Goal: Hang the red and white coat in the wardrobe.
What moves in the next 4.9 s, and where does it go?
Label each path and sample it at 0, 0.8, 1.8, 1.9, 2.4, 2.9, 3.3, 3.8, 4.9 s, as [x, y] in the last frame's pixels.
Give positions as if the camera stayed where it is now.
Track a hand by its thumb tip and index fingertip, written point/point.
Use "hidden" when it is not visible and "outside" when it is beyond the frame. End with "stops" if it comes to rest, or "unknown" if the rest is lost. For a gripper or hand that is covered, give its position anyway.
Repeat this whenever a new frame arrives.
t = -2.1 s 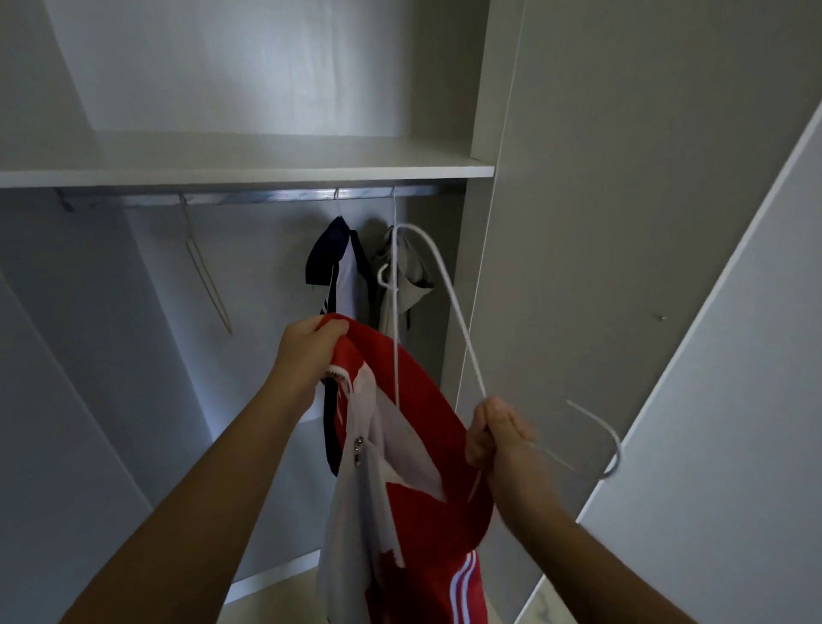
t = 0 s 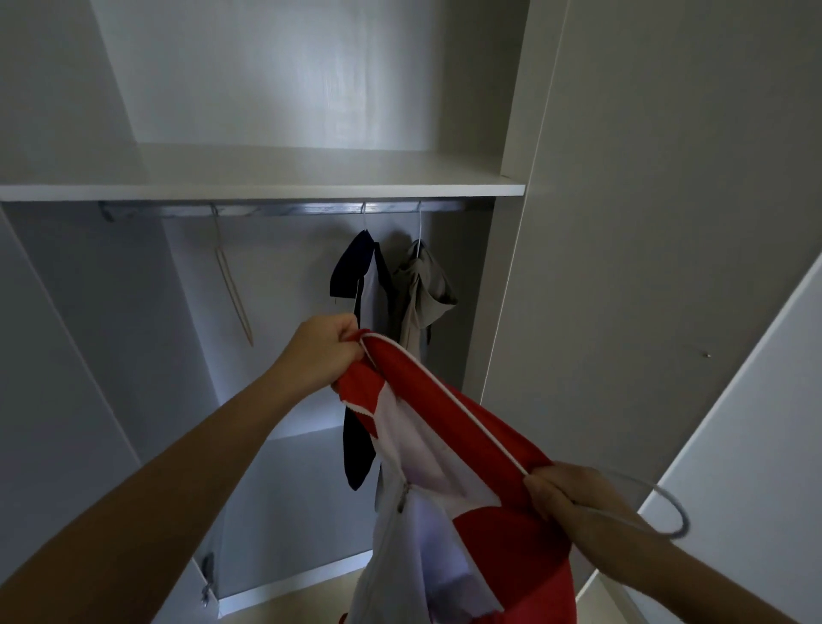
red and white jacket: hidden [509, 480] [524, 497] [530, 504] [556, 475] [520, 465] [405, 426] [323, 412] [298, 397]
white wire hanger: hidden [469, 310] [508, 304] [511, 310] [584, 288] [600, 329] [561, 358] [537, 300] [416, 330]

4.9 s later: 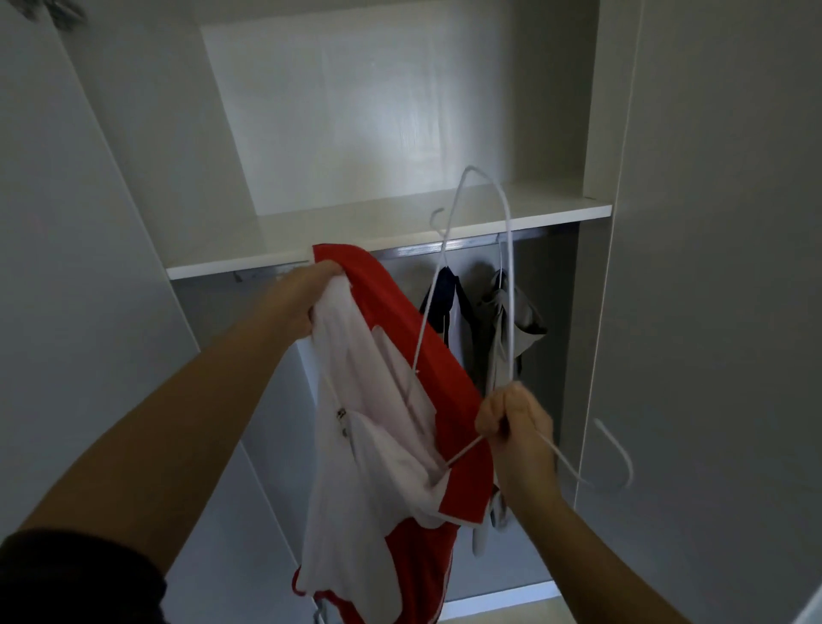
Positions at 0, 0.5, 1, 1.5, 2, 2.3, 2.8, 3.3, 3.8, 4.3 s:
red and white jacket: [385, 437] [366, 442] [390, 445] [452, 490] [534, 533] [516, 530] [441, 457] [402, 391] [394, 374] [399, 368]
white wire hanger: [495, 373] [551, 324] [469, 378] [511, 450] [545, 387] [532, 383] [479, 344] [402, 320] [405, 302] [403, 291]
beige wire hanger: [326, 335] [326, 335] [326, 335] [326, 335] [326, 335] [326, 335] [326, 335] [316, 319] [318, 314] [313, 308]
left hand: [346, 269]/[353, 276] [343, 280]/[346, 287] [310, 267]/[312, 269] [362, 306]/[356, 305] [446, 438]/[448, 412] [430, 519]/[446, 494] [397, 369]/[399, 377] [331, 347]/[333, 349] [345, 330]/[338, 337] [351, 323]/[340, 325]
right hand: [504, 389]/[488, 421] [587, 343]/[552, 386] [475, 396]/[469, 437] [518, 446]/[541, 487] [513, 392]/[517, 420] [501, 390]/[507, 417] [457, 357]/[460, 373] [391, 322]/[390, 318] [395, 290]/[387, 293] [393, 285]/[386, 291]

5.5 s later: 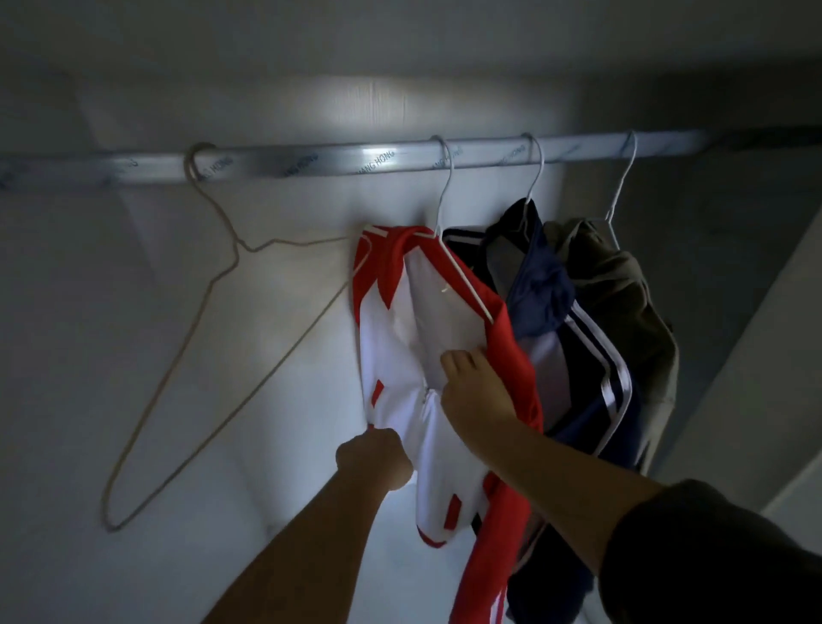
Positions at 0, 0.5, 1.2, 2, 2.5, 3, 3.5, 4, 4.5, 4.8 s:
red and white jacket: [437, 380] [466, 419] [471, 400] [437, 411] [455, 400] [482, 388] [479, 385] [472, 376] [475, 375] [479, 371]
left hand: [393, 458]/[390, 463] [449, 446]/[435, 443] [437, 457]/[443, 468] [438, 460]/[422, 463] [432, 458]/[422, 460] [413, 256]/[404, 267] [373, 244]/[371, 248] [402, 242]/[398, 241] [371, 252]/[359, 260] [369, 258]/[368, 270]
right hand: [458, 406]/[455, 383] [539, 409]/[521, 405] [502, 441]/[477, 441] [453, 399]/[450, 409] [471, 295]/[472, 292] [469, 271]/[469, 260] [482, 249]/[479, 265] [477, 279]/[470, 291] [498, 242]/[487, 237] [502, 251]/[491, 234]

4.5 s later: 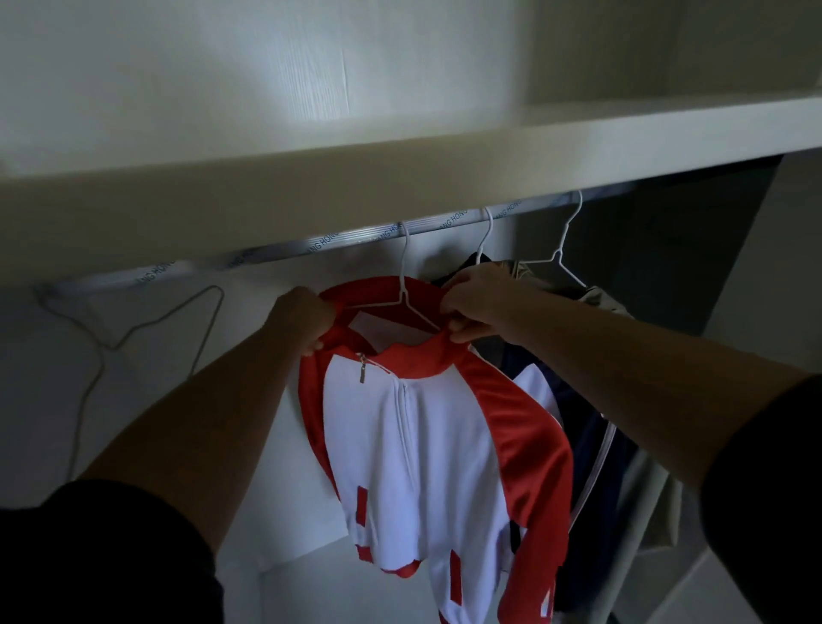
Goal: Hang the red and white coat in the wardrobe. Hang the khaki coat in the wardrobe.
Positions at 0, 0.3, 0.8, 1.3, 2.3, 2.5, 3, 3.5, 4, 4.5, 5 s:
red and white jacket: [437, 444] [439, 441] [446, 478] [468, 492] [444, 487] [439, 496] [434, 492] [474, 564] [474, 564] hidden hidden
left hand: [330, 315]/[319, 324] [328, 322]/[329, 332] [388, 362]/[386, 373] [441, 331]/[428, 316] [425, 330]/[428, 338] [408, 357]/[418, 354] [409, 370]/[399, 356] outside unknown
right hand: [448, 305]/[438, 302] [452, 318]/[440, 300] [502, 411]/[508, 416] [524, 402]/[526, 386] [527, 435]/[525, 421] [503, 439]/[498, 442] [518, 440]/[500, 420] outside unknown

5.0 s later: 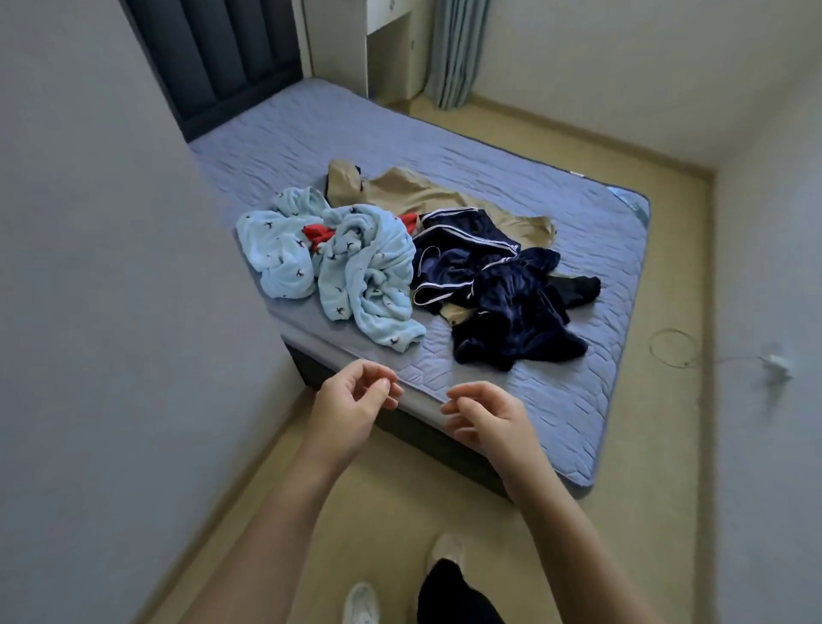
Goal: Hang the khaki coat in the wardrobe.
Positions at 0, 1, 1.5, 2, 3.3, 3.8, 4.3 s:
navy fleece garment: [516, 315] [512, 294] [509, 298] [516, 311] [381, 117] [398, 214] [398, 214]
navy track pants with white stripes: [456, 255] [456, 255] [457, 255] [461, 256] [430, 173] [439, 234] [440, 245]
left hand: [381, 382]/[396, 383] [432, 339]/[438, 337] [435, 283]/[434, 280] [433, 286]/[438, 285] [362, 112]/[361, 117] [372, 235]/[368, 218] [425, 287]/[440, 268]
right hand: [462, 402]/[445, 400] [454, 318]/[454, 311] [460, 322]/[457, 319] [493, 312]/[501, 297] [371, 134]/[369, 114] [423, 258]/[429, 251] [459, 304]/[466, 284]

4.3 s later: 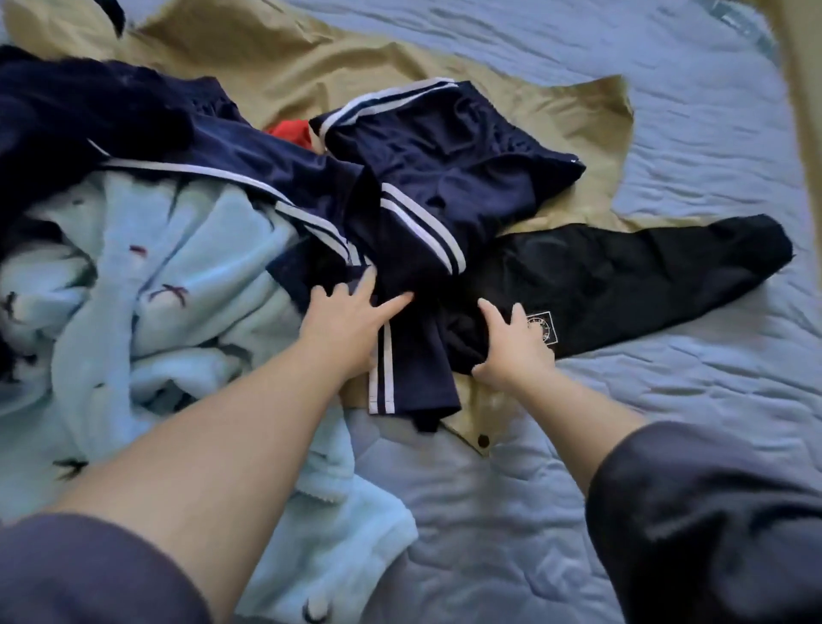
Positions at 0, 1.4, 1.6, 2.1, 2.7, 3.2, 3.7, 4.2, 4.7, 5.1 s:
navy track pants with white stripes: [392, 206] [371, 278] [370, 285] [376, 277] [376, 277] [376, 277] [376, 277] [376, 277] hidden hidden
khaki and black coat: [514, 193] [601, 302] [581, 319] [626, 281] outside hidden hidden hidden hidden hidden
left hand: [374, 346]/[407, 281] [357, 380]/[378, 327] [351, 382]/[385, 347] [399, 401]/[414, 379] unknown
right hand: [479, 371]/[482, 305] [525, 523]/[508, 432] [446, 420]/[428, 393] [507, 466]/[500, 434] unknown

